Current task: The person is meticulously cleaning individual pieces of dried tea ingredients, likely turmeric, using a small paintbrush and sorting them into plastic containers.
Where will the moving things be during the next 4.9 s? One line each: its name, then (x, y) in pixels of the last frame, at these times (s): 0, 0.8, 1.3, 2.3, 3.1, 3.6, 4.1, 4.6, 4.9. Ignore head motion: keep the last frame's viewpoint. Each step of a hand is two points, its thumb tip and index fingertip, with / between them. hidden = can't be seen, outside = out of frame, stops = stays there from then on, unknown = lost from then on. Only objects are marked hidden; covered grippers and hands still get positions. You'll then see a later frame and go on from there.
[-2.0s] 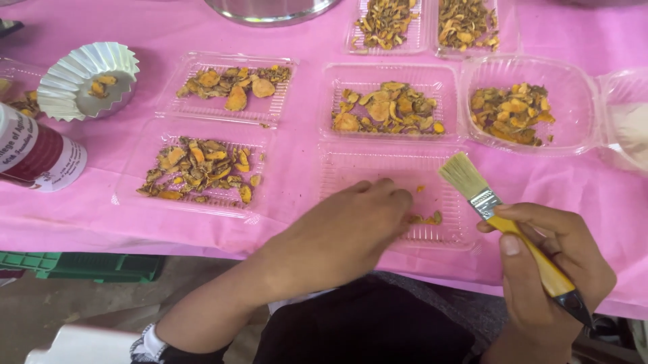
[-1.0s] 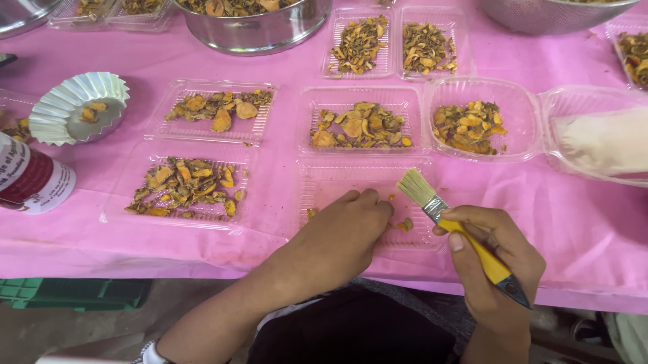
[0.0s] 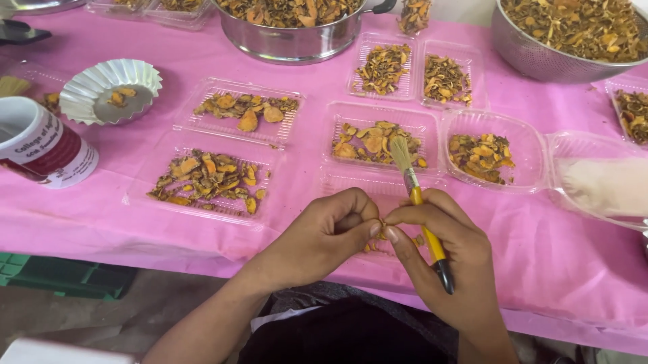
yellow-handled paintbrush: (422, 212) (442, 271) (454, 274) (421, 228) (448, 252) (448, 279) (435, 273) (410, 213) (517, 157)
small dried turmeric piece: (382, 224) (374, 206) (372, 210) (387, 235) (382, 229) (372, 218) (364, 215) (374, 223) hidden
left hand: (380, 227)/(373, 233) (375, 213)/(364, 225) (365, 215)/(354, 231) (381, 237)/(379, 252) (373, 235)/(365, 243) (367, 227)/(360, 234) (368, 223)/(363, 233) (371, 225)/(367, 235) (354, 223)/(352, 219)
right hand: (391, 231)/(386, 223) (448, 278)/(454, 250) (460, 276)/(453, 245) (404, 243)/(399, 223) (442, 252)/(425, 243) (444, 281)/(430, 264) (434, 276)/(420, 252) (389, 226)/(382, 221) (484, 163)/(478, 163)

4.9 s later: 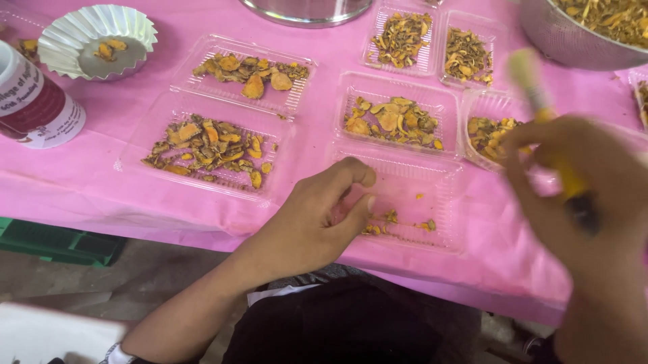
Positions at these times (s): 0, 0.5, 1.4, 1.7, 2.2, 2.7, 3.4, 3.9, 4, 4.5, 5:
yellow-handled paintbrush: (554, 142) (434, 182) (402, 181) (407, 198) (430, 203) (449, 264) (448, 264) (420, 215) (417, 216) (423, 219) (454, 277)
small dried turmeric piece: hidden hidden hidden (360, 207) (368, 203) (372, 197) (377, 197) (384, 214) (384, 215) (391, 212) (379, 199)
left hand: (369, 203)/(367, 199) (356, 206)/(355, 210) (358, 215)/(358, 213) (356, 207)/(357, 215) (357, 213)/(357, 215) (371, 207)/(362, 213) (368, 208)/(362, 210) (381, 219)/(380, 229) (380, 222)/(375, 232) (381, 227)/(376, 231) (366, 222)/(366, 218)
right hand: (515, 147)/(508, 146) (413, 224)/(390, 211) (372, 215)/(368, 208) (371, 214)/(370, 208) (379, 226)/(382, 200) (470, 279)/(435, 239) (458, 297)/(439, 242) (395, 220)/(394, 210) (398, 224)/(393, 212) (400, 219)/(395, 214) (457, 278)/(438, 248)

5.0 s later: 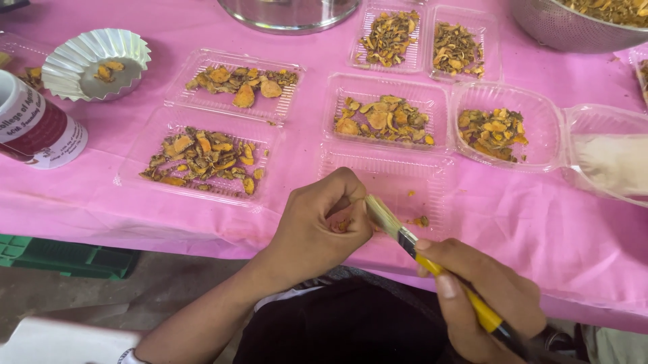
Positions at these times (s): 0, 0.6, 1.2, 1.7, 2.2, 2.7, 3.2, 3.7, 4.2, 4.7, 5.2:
yellow-handled paintbrush: (441, 273) (455, 249) (417, 200) (601, 95) (454, 173) (454, 191) (463, 191) (440, 199) (464, 210) (464, 262) (465, 240)
small dried turmeric piece: (367, 199) (367, 195) (378, 213) hidden hidden hidden hidden hidden hidden hidden hidden
small dried turmeric piece: (421, 220) (421, 220) (421, 220) (421, 220) (421, 220) (414, 220) (404, 219) (392, 221) (376, 204) stops
left hand: (356, 222)/(353, 219) (360, 214)/(357, 212) (372, 225)/(375, 222) (342, 208)/(343, 210) (329, 206)/(345, 195) (332, 210)/(344, 202) (397, 229)/(395, 235) (387, 228)/(395, 227) (371, 219)/(363, 221) (372, 210)/(363, 213) (371, 211)/(368, 214)
right hand: (444, 273)/(425, 244) (457, 252)/(432, 238) (389, 216)/(384, 209) (548, 103)/(562, 101) (427, 214)/(406, 201) (437, 229)/(428, 236) (411, 221)/(414, 209) (398, 224)/(402, 220) (475, 217)/(450, 180) (476, 281)/(446, 248) (456, 262)/(437, 241)

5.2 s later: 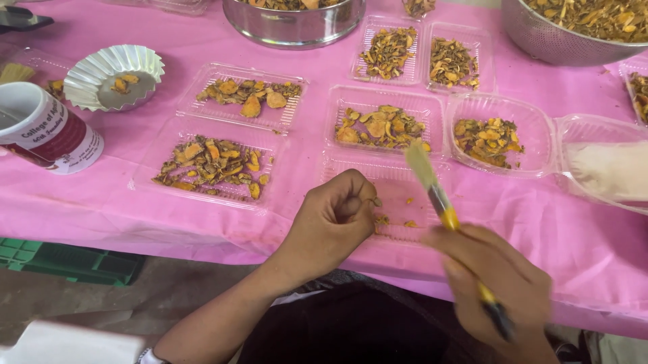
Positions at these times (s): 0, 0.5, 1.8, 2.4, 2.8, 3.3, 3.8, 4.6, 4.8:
yellow-handled paintbrush: (458, 238) (426, 206) (449, 260) (423, 203) (562, 123) (419, 195) (385, 197) (430, 189) (461, 243)
small dried turmeric piece: (376, 201) (389, 217) (370, 205) (387, 208) (509, 144) hidden hidden hidden hidden
small dried turmeric piece: hidden hidden hidden hidden hidden hidden hidden (370, 196) (362, 181)
left hand: (370, 212)/(367, 215) (380, 220)/(376, 223) (367, 214)/(356, 223) (380, 221)/(376, 227) (349, 203)/(350, 204) (349, 206)/(348, 208) (350, 214)/(351, 221) (363, 215)/(355, 211) (355, 193)/(343, 203)
right hand: (449, 258)/(431, 239) (402, 214)/(400, 212) (453, 271)/(436, 243) (394, 216)/(388, 202) (512, 137)/(518, 135) (404, 225)/(388, 209) (367, 212)/(362, 216) (412, 195)/(404, 195) (470, 261)/(471, 213)

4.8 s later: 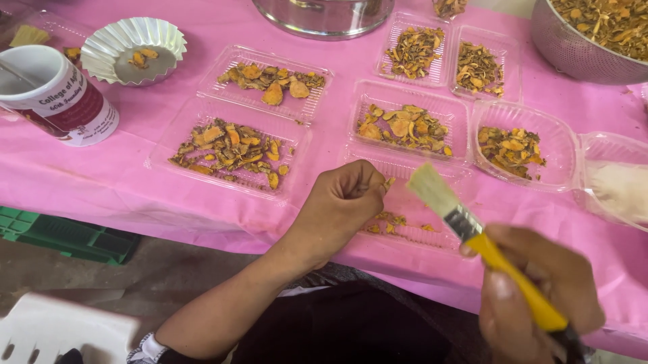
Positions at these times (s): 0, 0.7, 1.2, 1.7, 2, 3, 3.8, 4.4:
yellow-handled paintbrush: (491, 255) (450, 272) (442, 209) (452, 217) (443, 220) (470, 292) (477, 224) (594, 129)
small dried turmeric piece: (389, 183) (381, 192) (402, 213) (418, 211) (410, 209) (404, 203) (411, 211) hidden
left hand: (379, 194)/(369, 203) (385, 200)/(374, 205) (403, 213)/(397, 226) (411, 220)/(410, 223) (399, 225)/(400, 225) (397, 216)/(396, 219) (401, 221)/(402, 226) (373, 206)/(376, 199)
right hand: (500, 274)/(502, 225) (451, 284)/(436, 253) (414, 216)/(414, 204) (424, 216)/(423, 214) (425, 217)/(422, 204) (472, 290)/(458, 255) (428, 226)/(440, 200) (565, 121)/(559, 123)

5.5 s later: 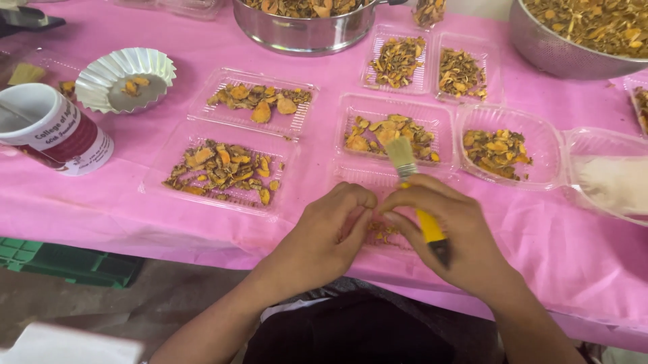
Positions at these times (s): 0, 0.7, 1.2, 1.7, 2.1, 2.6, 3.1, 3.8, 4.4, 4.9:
yellow-handled paintbrush: (419, 202) (444, 204) (472, 277) (442, 289) (451, 245) (444, 224) (466, 280) (452, 283) (501, 172) (488, 190)
small dried turmeric piece: hidden (398, 201) (393, 201) (396, 202) (392, 204) (405, 216) (387, 216) (388, 216) hidden hidden
left hand: (367, 217)/(376, 217) (391, 212)/(391, 215) (387, 219)/(381, 219) (390, 217)/(385, 221) (386, 224)/(379, 224) (396, 227)/(397, 225) (383, 228)/(374, 230) (386, 226)/(380, 229) (368, 215)/(367, 214) (357, 217)/(362, 202)
right hand: (388, 217)/(380, 215) (406, 210)/(404, 202) (491, 317)/(477, 250) (455, 288)/(439, 259) (419, 235)/(422, 222) (413, 221)/(408, 217) (467, 293)/(456, 258) (445, 275)/(430, 256) (475, 165)/(488, 158) (471, 192)/(433, 173)

